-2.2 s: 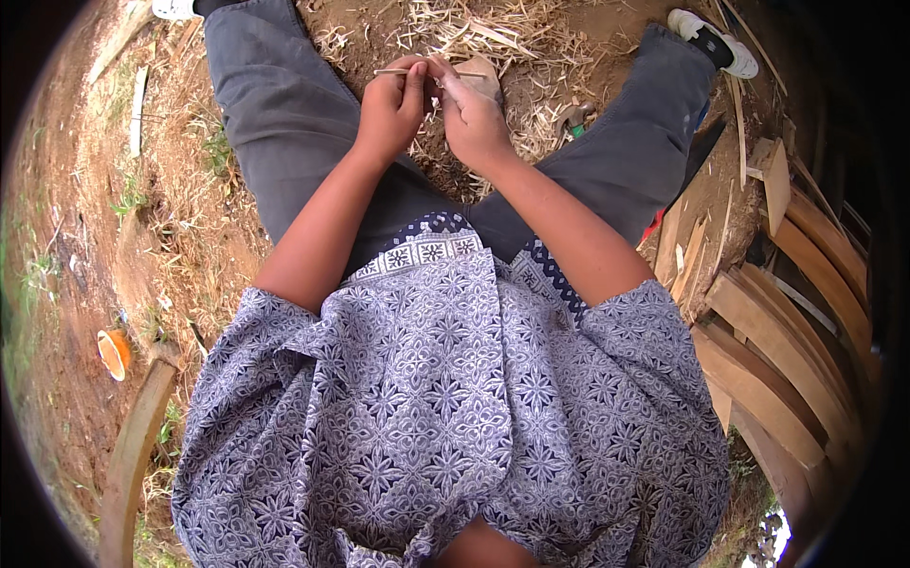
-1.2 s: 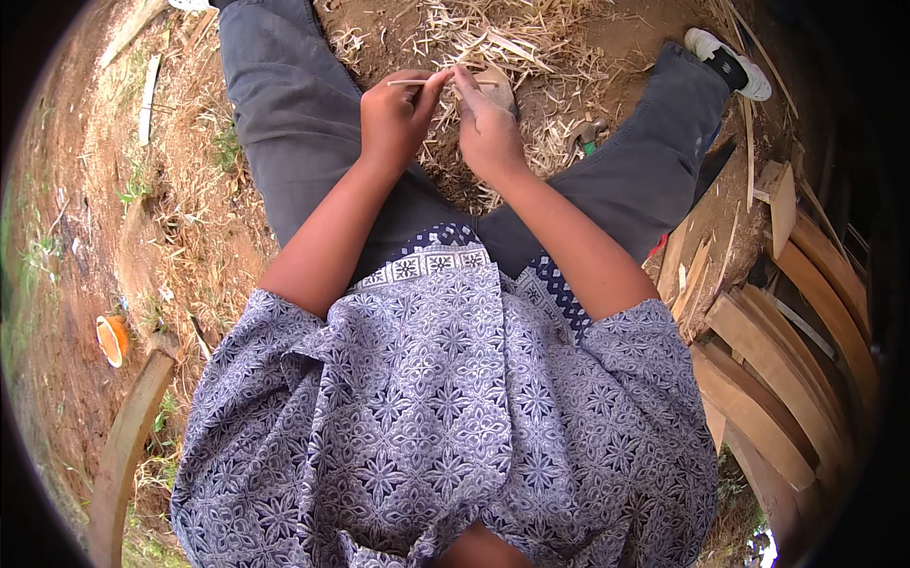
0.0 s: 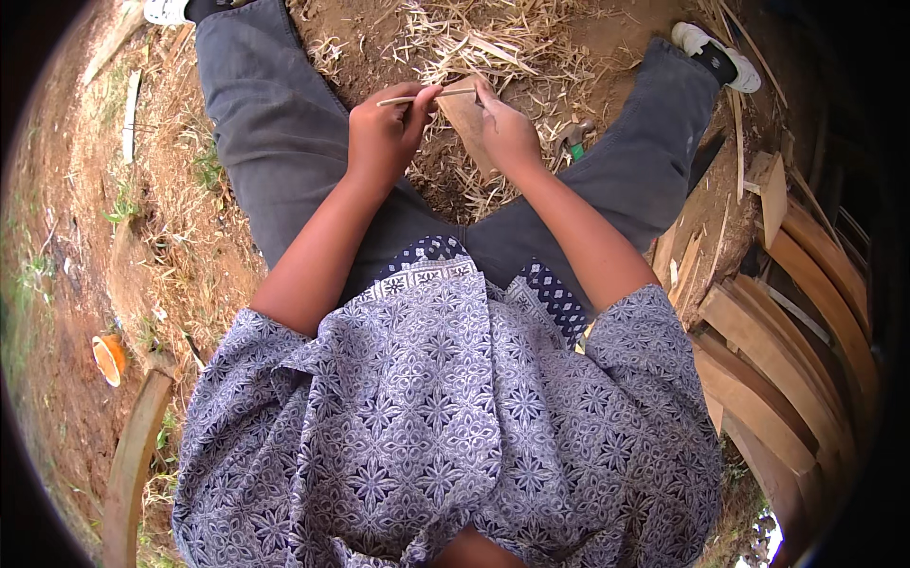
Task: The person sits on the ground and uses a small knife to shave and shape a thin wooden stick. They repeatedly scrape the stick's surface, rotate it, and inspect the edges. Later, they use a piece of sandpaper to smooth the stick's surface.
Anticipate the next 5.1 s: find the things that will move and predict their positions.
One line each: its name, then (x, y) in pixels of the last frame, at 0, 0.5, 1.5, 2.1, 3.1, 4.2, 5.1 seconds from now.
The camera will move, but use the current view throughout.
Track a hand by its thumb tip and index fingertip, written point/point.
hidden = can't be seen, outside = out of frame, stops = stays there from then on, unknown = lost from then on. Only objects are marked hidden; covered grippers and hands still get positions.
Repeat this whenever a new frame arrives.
thin wooden stick: (428, 97) (422, 94) (414, 92) (409, 92) (441, 121) (419, 108) (411, 102)
small folded piece of sandpaper: (481, 102) (476, 102) (475, 102) (475, 117) (498, 101) (495, 114) (434, 117)
left hand: (432, 89)/(429, 93) (426, 85)/(428, 90) (419, 82)/(422, 87) (410, 81)/(416, 82) (446, 117)/(449, 130) (421, 103)/(434, 111) (394, 106)/(405, 100)
right hand: (479, 112)/(470, 84) (476, 120)/(471, 92) (467, 111)/(459, 81) (465, 115)/(465, 93) (488, 95)/(479, 87) (485, 110)/(477, 87) (435, 111)/(426, 78)

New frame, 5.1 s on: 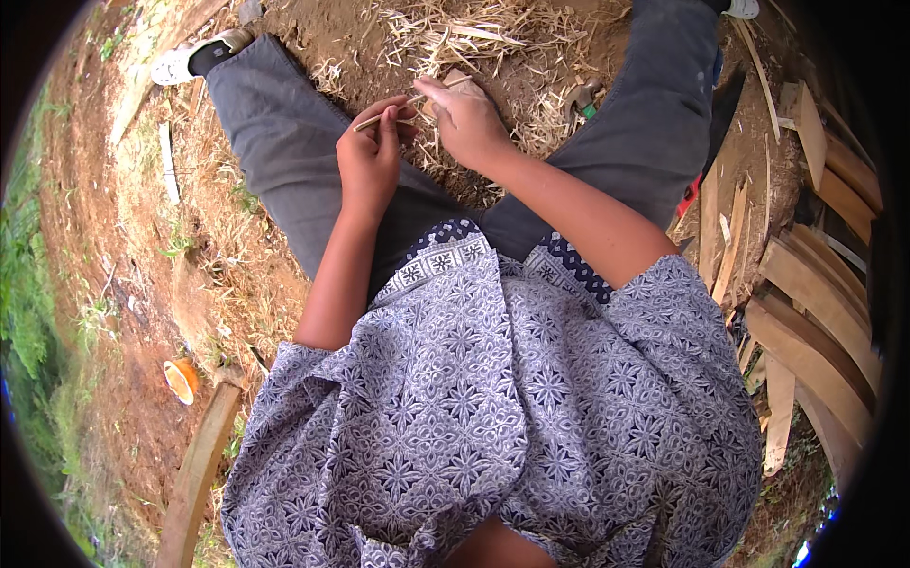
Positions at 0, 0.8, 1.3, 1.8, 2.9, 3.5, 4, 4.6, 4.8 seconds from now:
thin wooden stick: (409, 102) (401, 128) (402, 97) (435, 81) (428, 95) (419, 84) stops
small folded piece of sandpaper: (442, 111) (481, 116) (474, 89) (509, 67) (482, 91) (448, 100) (452, 98) (486, 77) (491, 78)
left hand: (393, 109)/(405, 101) (380, 135)/(392, 128) (381, 106)/(394, 99) (420, 85)/(430, 79) (417, 92)/(427, 85) (406, 90)/(413, 84) stops
right hand: (441, 105)/(424, 76) (473, 119)/(453, 91) (470, 92)/(460, 75) (509, 74)/(503, 48) (482, 96)/(468, 62) (461, 95)/(439, 61) (466, 94)/(450, 60) (475, 86)/(462, 66) (483, 79)/(477, 61)

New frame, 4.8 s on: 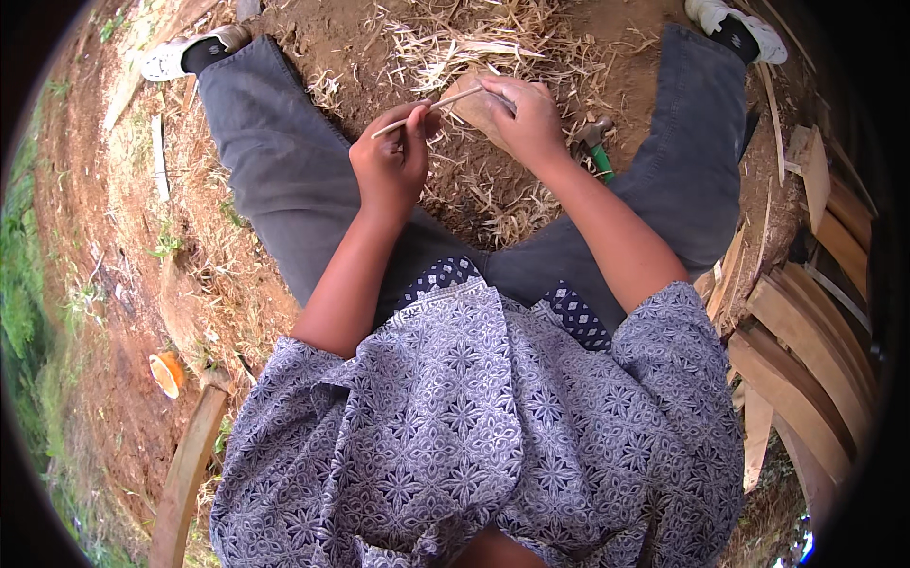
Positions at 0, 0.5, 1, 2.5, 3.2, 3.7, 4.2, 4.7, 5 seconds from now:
thin wooden stick: (428, 109) (431, 107) (436, 111) (426, 104) (443, 100) (449, 107) (450, 99) stops
small folded piece of sandpaper: (499, 99) (499, 99) (507, 97) (487, 98) (490, 98) (487, 100) (454, 121) (461, 112) (438, 126)
left hand: (415, 110)/(423, 105) (417, 105)/(427, 102) (422, 109)/(431, 105) (384, 130)/(382, 108) (385, 125)/(388, 113) (395, 127)/(406, 118) (385, 119)/(395, 110) (383, 109)/(387, 100) (380, 106)/(381, 99)
right hand: (491, 100)/(486, 81) (489, 96)/(483, 78) (486, 95)/(474, 78) (481, 94)/(472, 78) (484, 97)/(477, 75) (482, 99)/(472, 71) (461, 118)/(442, 80) (465, 118)/(450, 74) (447, 117)/(428, 72)

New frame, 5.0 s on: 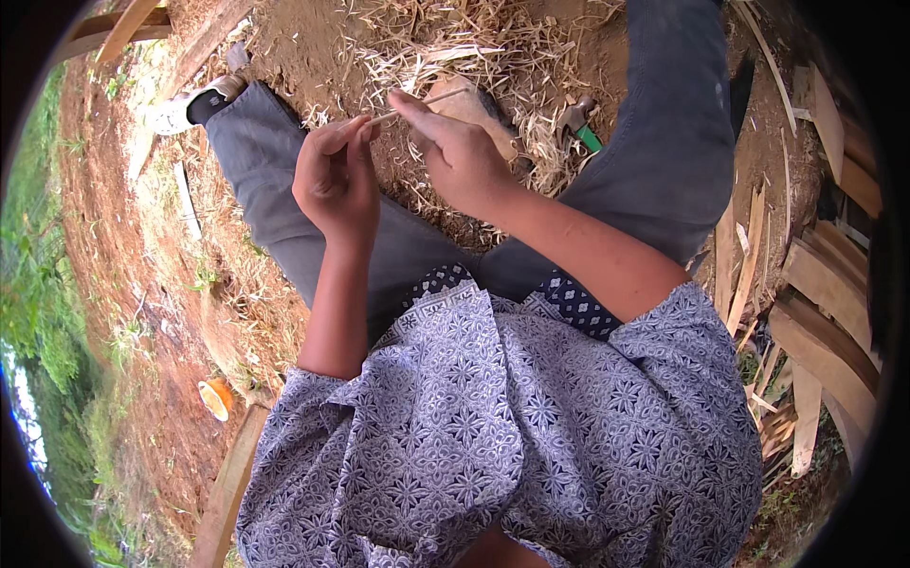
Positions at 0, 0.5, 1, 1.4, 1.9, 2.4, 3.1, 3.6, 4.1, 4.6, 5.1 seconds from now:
thin wooden stick: (418, 106) (401, 105) (414, 101) (400, 101) (406, 100) (409, 94) (398, 107) (399, 105) (405, 103) (401, 107) (402, 112)
small folded piece of sandpaper: (424, 135) (430, 122) (442, 113) (429, 125) (402, 132) (400, 131) (419, 126) (425, 121) (432, 113) (432, 113) (460, 94)
left hand: (359, 128)/(358, 122) (342, 132)/(340, 126) (350, 123)/(347, 119) (341, 126)/(336, 122) (339, 129)/(334, 127) (339, 129)/(335, 129) (337, 134)/(330, 135) (336, 131)/(328, 133) (341, 134)/(336, 138) (336, 141)/(326, 146) (347, 148)/(341, 159)
right hand: (431, 125)/(403, 87) (427, 129)/(402, 93) (440, 113)/(418, 81) (427, 123)/(403, 88) (412, 132)/(382, 92) (407, 128)/(381, 92) (429, 112)/(409, 86) (431, 119)/(412, 85) (442, 113)/(424, 83) (438, 120)/(420, 92) (450, 99)/(443, 74)

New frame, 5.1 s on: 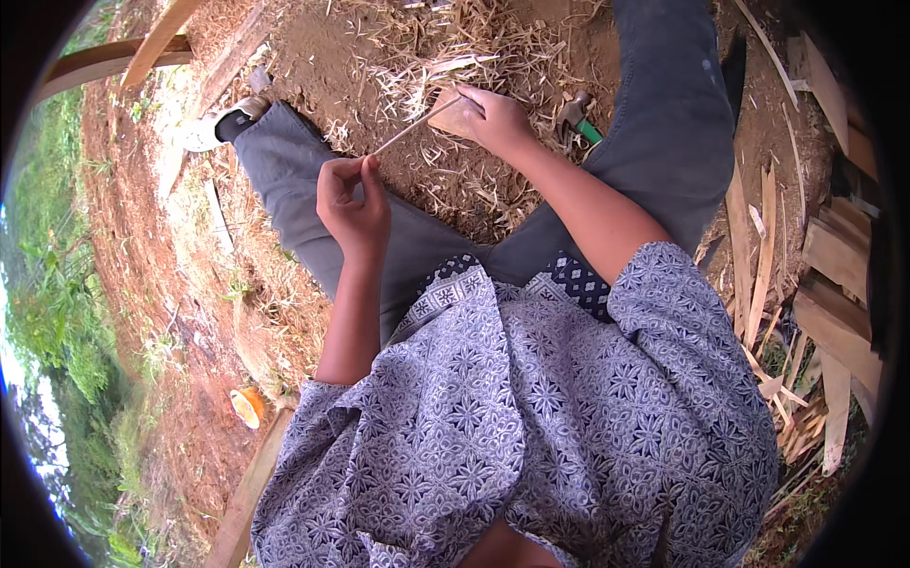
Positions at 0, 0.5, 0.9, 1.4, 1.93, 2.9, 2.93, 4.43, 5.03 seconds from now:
thin wooden stick: (417, 124) (398, 112) (422, 118) (425, 121) (421, 127) (422, 123) (428, 121) stops
small folded piece of sandpaper: (473, 105) (439, 97) (486, 99) (470, 126) (457, 139) (482, 108) (467, 123) (482, 121) (441, 154)
left hand: (368, 159)/(363, 169) (367, 130)/(364, 139) (379, 153)/(378, 156) (388, 152)/(385, 160) (376, 158)/(373, 159) (371, 159)/(366, 160) (372, 160)/(367, 160) (377, 155)/(371, 160) (370, 155)/(364, 160)
right hand: (465, 110)/(457, 87) (438, 97)/(422, 80) (486, 104)/(471, 79) (466, 127)/(447, 98) (451, 136)/(425, 110) (463, 117)/(446, 93) (453, 128)/(433, 102) (471, 129)/(452, 103) (455, 135)/(434, 113)

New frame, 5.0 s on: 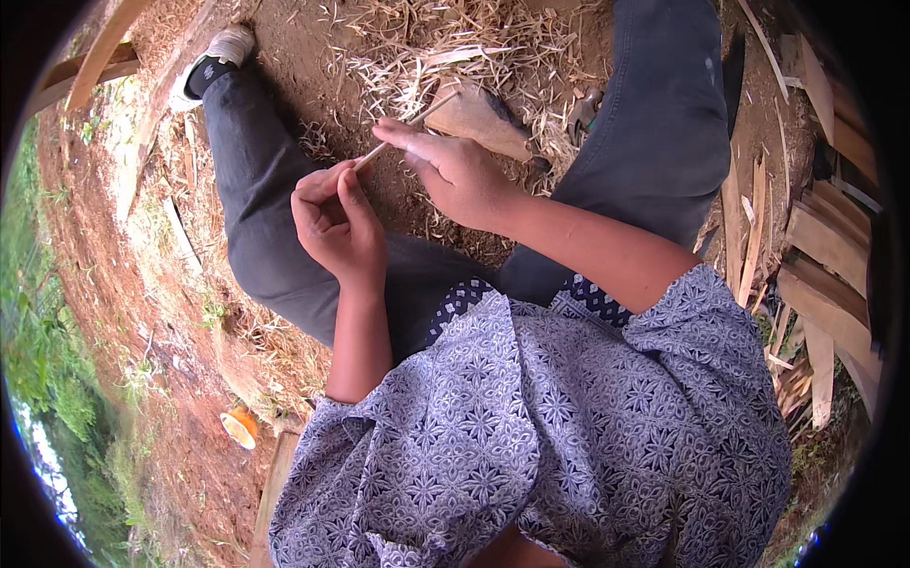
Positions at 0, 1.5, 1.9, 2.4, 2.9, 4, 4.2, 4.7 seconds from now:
thin wooden stick: (407, 129) (404, 120) (413, 92) (387, 114) (376, 119) stops
small folded piece of sandpaper: (417, 158) (453, 101) (439, 69) (436, 104) (419, 120) (431, 133) (438, 116) (442, 112)
left hand: (344, 170)/(338, 176) (366, 143)/(365, 144) (399, 92)/(387, 99) (387, 112)/(379, 119) (348, 129)/(344, 139) (332, 137)/(331, 147) (335, 138)/(333, 151) (332, 136)/(332, 155)
right hand: (430, 137)/(406, 113) (447, 102)/(428, 85) (437, 77)/(424, 59) (434, 104)/(412, 80) (412, 128)/(380, 97) (428, 131)/(400, 101) (427, 125)/(402, 95) (421, 117)/(400, 90)

